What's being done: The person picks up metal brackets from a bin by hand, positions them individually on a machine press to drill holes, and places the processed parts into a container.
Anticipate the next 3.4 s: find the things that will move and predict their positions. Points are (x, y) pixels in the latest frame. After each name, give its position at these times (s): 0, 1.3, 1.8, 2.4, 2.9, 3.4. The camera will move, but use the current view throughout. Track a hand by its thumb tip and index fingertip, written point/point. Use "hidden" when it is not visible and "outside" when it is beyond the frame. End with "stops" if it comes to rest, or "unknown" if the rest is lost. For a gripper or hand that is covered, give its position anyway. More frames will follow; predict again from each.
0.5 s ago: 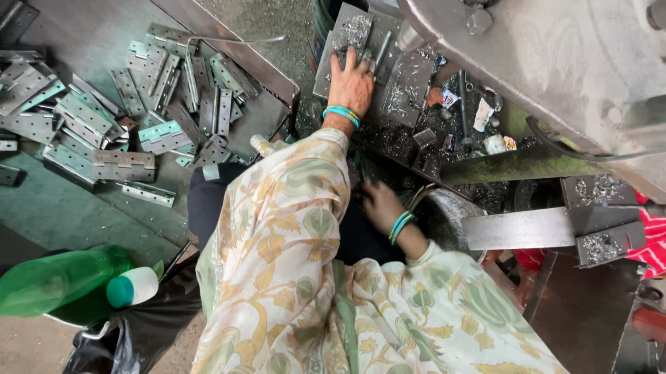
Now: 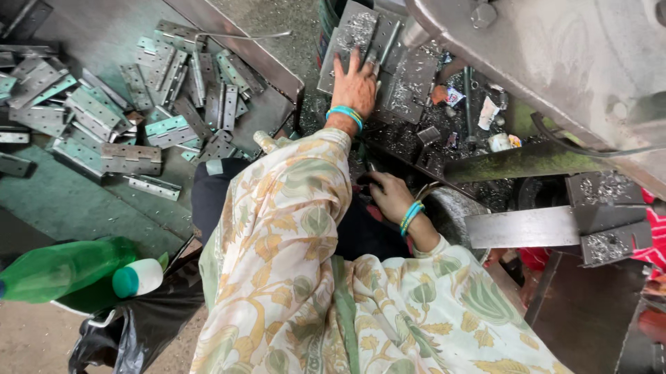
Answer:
metal hinge bracket: (386, 46) (373, 83) (371, 82) (364, 113) (343, 68) hidden
metal hinge bracket: hidden hidden hidden (371, 167) (380, 94) (374, 73)
left hand: (375, 86)/(375, 69) (364, 111)/(362, 101) (360, 116)/(360, 102) (360, 122)/(365, 103) (343, 92)/(344, 63) (366, 101)/(362, 89)
right hand: (373, 189)/(369, 179) (368, 189)/(365, 180) (364, 189)/(364, 178) (379, 170)/(388, 143) (398, 118)/(402, 105) (375, 192)/(385, 168)

